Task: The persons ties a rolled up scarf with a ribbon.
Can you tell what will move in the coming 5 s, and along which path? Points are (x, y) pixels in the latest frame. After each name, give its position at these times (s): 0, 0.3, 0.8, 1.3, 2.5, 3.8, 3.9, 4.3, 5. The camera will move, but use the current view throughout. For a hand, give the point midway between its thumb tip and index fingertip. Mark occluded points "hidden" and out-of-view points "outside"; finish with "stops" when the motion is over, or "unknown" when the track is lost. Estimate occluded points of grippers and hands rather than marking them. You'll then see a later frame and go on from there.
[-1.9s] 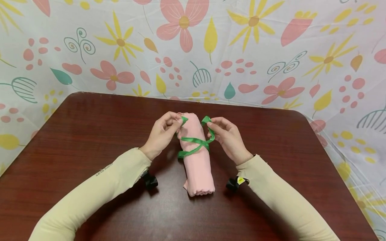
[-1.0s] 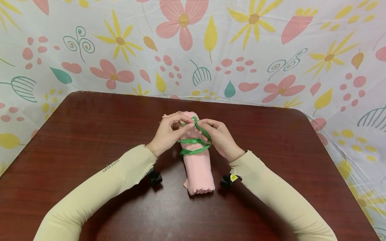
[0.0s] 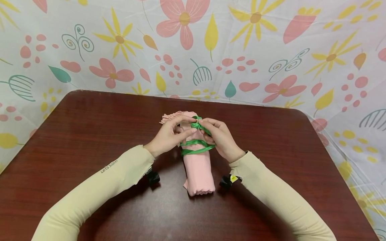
green satin ribbon: (197, 141) (197, 140) (197, 141) (197, 140) (196, 139) (196, 140) (196, 139) (195, 132) (196, 132)
left hand: (201, 126) (200, 130) (197, 132) (199, 135) (197, 133) (194, 130) (190, 126) (185, 127) (173, 128)
right hand: (205, 125) (206, 124) (207, 122) (206, 121) (208, 123) (210, 126) (210, 125) (213, 122) (217, 124)

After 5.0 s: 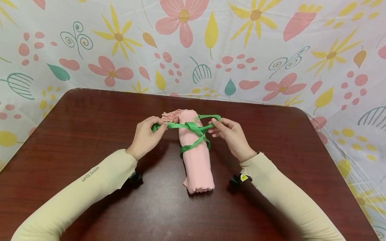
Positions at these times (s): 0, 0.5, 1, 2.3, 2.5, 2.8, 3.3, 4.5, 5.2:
green satin ribbon: (195, 131) (195, 131) (194, 132) (193, 136) stops
left hand: (173, 126) (164, 128) (155, 129) (139, 135) (138, 135) (137, 136) (139, 140) (138, 137) (140, 140)
right hand: (217, 122) (224, 126) (229, 129) (242, 134) (245, 135) (250, 135) (253, 137) (270, 137) (266, 139)

